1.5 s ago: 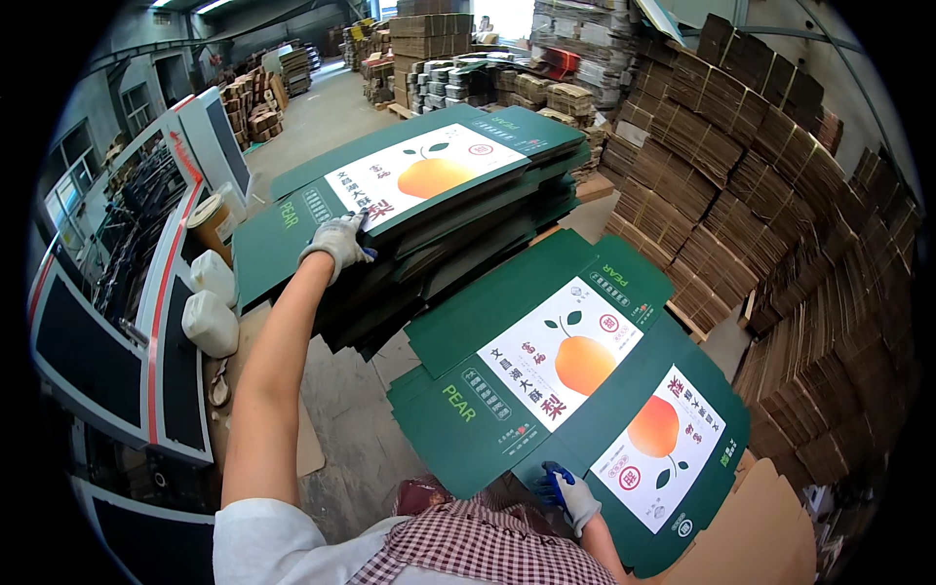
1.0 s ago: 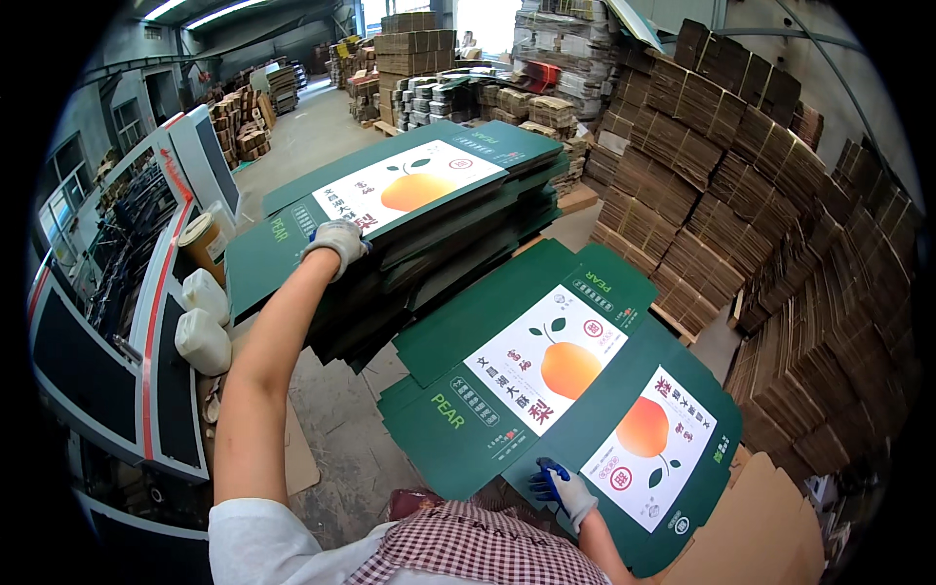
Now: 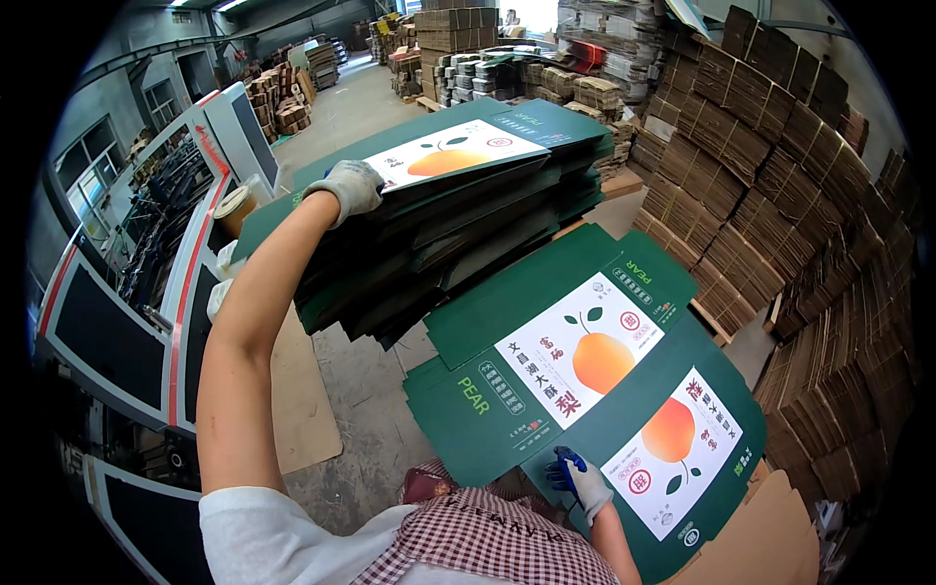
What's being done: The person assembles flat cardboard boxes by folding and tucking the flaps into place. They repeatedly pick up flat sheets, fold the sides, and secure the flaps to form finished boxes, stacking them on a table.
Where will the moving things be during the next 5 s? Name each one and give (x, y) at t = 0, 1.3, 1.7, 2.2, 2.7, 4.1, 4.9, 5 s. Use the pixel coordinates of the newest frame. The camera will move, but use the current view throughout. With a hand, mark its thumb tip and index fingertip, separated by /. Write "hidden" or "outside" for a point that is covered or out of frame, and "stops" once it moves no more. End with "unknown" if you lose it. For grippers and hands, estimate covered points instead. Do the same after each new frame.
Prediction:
green PEAR-printed cardboard box blank: (424, 158) (621, 367) (632, 368) (624, 353) stops
green and brown box blank with rounded flaps: (760, 541) (760, 541) (760, 541) outside outside outside outside outside
left hand: (382, 197)/(377, 189) (501, 314)/(505, 262) (545, 450)/(566, 406) (532, 409)/(547, 374) stops
right hand: (568, 461)/(563, 452) (650, 423)/(652, 417) (621, 453)/(630, 451) outside outside outside outside outside

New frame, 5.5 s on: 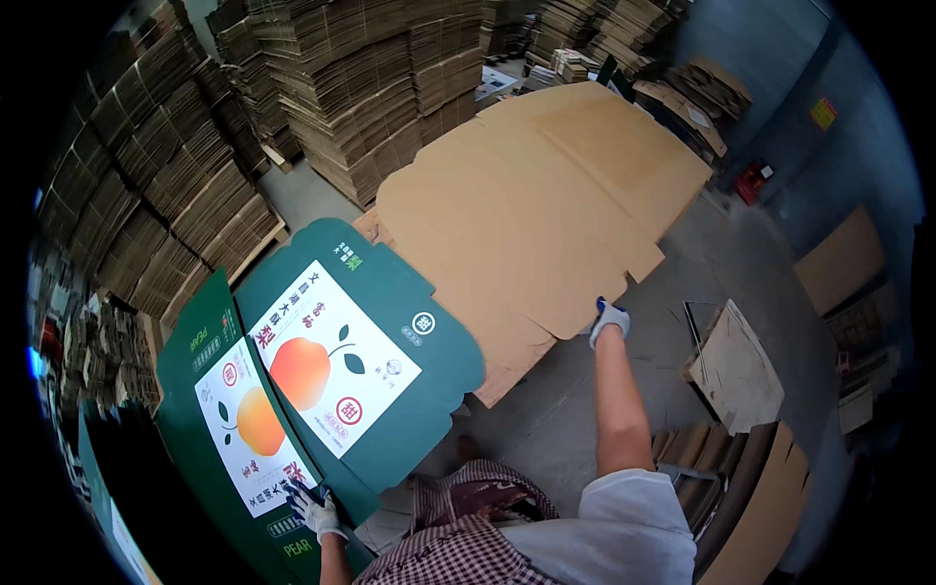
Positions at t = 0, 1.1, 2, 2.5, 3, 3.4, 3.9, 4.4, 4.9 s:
green PEAR-printed cardboard box blank: (243, 427) (249, 443) (252, 443) (263, 434) (258, 435) (269, 431) stops
green and brown box blank with rounded flaps: (538, 202) (282, 298) (325, 367) (311, 359) (313, 345) (327, 341) stops
left hand: (328, 499)/(290, 489) (285, 480)/(306, 465) (365, 494)/(339, 460) (360, 469)/(342, 434) (323, 449)/(300, 422) (277, 378)/(259, 361) (285, 381)/(270, 362) stops
right hand: (601, 297)/(602, 304) (450, 374)/(415, 355) (418, 448)/(415, 442) (416, 456)/(413, 446) (422, 458)/(421, 448) (442, 470)/(441, 460) (447, 476)/(444, 464) (450, 475)/(446, 464) (444, 469)/(445, 462)

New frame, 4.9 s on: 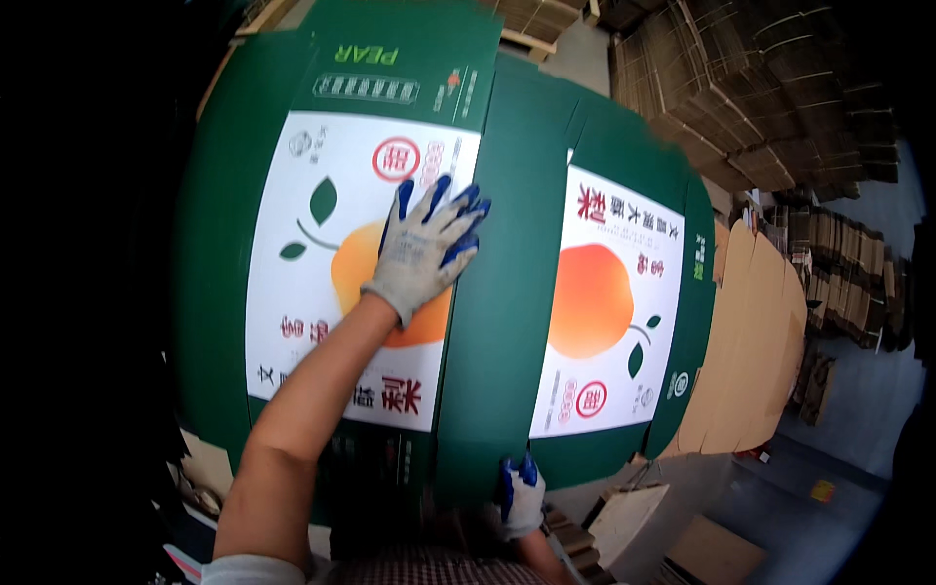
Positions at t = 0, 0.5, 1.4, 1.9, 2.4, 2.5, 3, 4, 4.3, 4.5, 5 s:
green PEAR-printed cardboard box blank: (348, 256) (345, 264) (346, 264) (345, 265) (344, 255) (342, 253) (336, 247) (329, 256) (354, 274) (340, 302) (326, 369)
green and brown box blank with rounded flaps: (585, 300) (582, 298) (580, 295) (579, 295) (581, 293) (578, 290) (576, 290) (580, 293) (620, 333) (571, 285) (563, 269)
left hand: (471, 250)/(478, 209) (473, 243)/(476, 207) (474, 240)/(479, 203) (472, 238)/(476, 202) (472, 238)/(479, 202) (474, 244)/(477, 207) (499, 183)/(489, 144) (444, 456)/(427, 425) (503, 476)/(499, 449) (466, 483)/(455, 459) unknown
right hand: (506, 465)/(506, 454) (513, 457)/(514, 445) (510, 455)/(518, 438) (507, 457)/(520, 437) (499, 456)/(515, 432) (496, 453)/(513, 430) (490, 453)/(505, 434) (507, 460)/(510, 438) (581, 455)/(559, 439) (642, 405)/(628, 389) (644, 379)/(631, 367)

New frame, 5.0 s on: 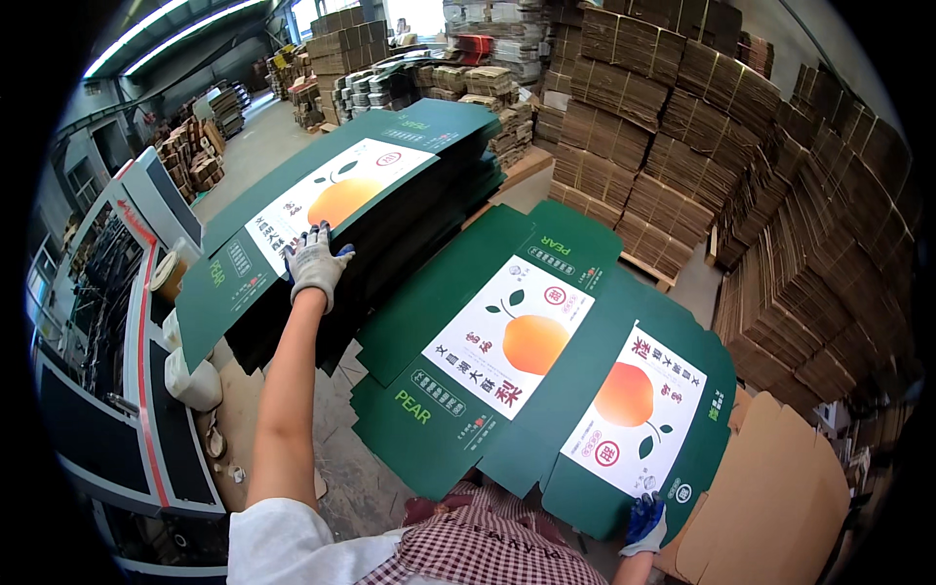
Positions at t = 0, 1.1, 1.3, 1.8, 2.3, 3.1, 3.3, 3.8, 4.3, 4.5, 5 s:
green PEAR-printed cardboard box blank: (329, 197) (522, 350) (525, 341) (528, 332) stops
green and brown box blank with rounded flaps: (768, 505) (768, 505) (768, 505) (768, 505) (766, 509) (775, 515) (773, 517) (768, 516) (763, 511) (761, 509) (802, 495)
left hand: (346, 255)/(321, 222) (516, 465)/(525, 422) (516, 441)/(520, 404) (508, 416)/(507, 383) (498, 407)/(495, 371) (501, 411)/(498, 376) unknown
right hand: (661, 502)/(653, 493) (549, 397)/(545, 395) (560, 398)/(559, 394) (674, 581)/(672, 582) (688, 574)/(672, 584) (666, 545)/(689, 559) (663, 548)/(685, 560) (657, 542)/(683, 553) (687, 579)/outside (706, 576)/(708, 577) (760, 571)/(768, 567)

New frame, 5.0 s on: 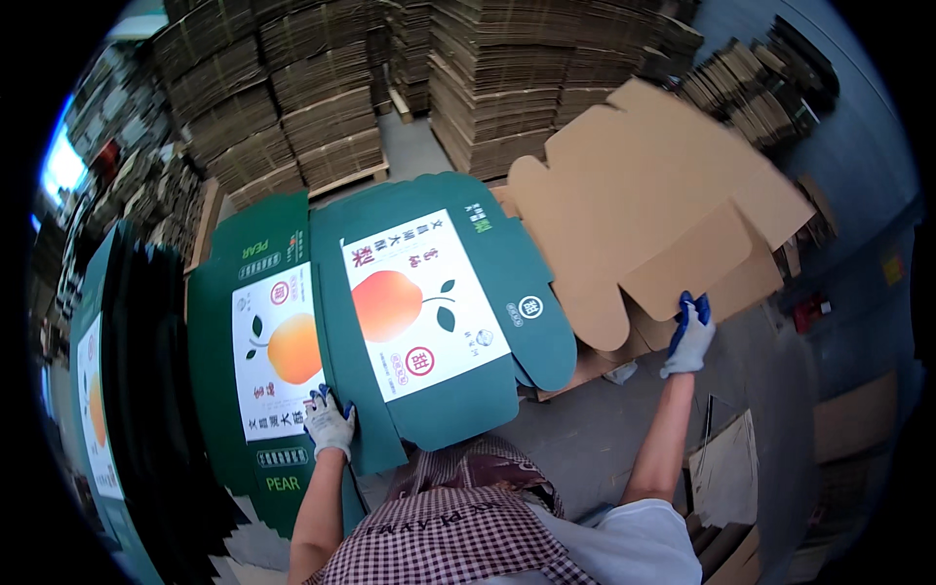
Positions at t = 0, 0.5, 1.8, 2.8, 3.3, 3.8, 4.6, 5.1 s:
green and brown box blank with rounded flaps: (651, 212) (433, 222) (398, 304) (393, 293) stops
left hand: (353, 412)/(322, 390) (314, 390)/(341, 385) (373, 438)/(352, 393) (343, 314)/(329, 285) (349, 316)/(337, 292) stops
right hand: (685, 299)/(691, 287) (558, 362)/(537, 335) (456, 449)/(454, 431) (461, 480)/(467, 466) (463, 470)/(469, 460) unknown

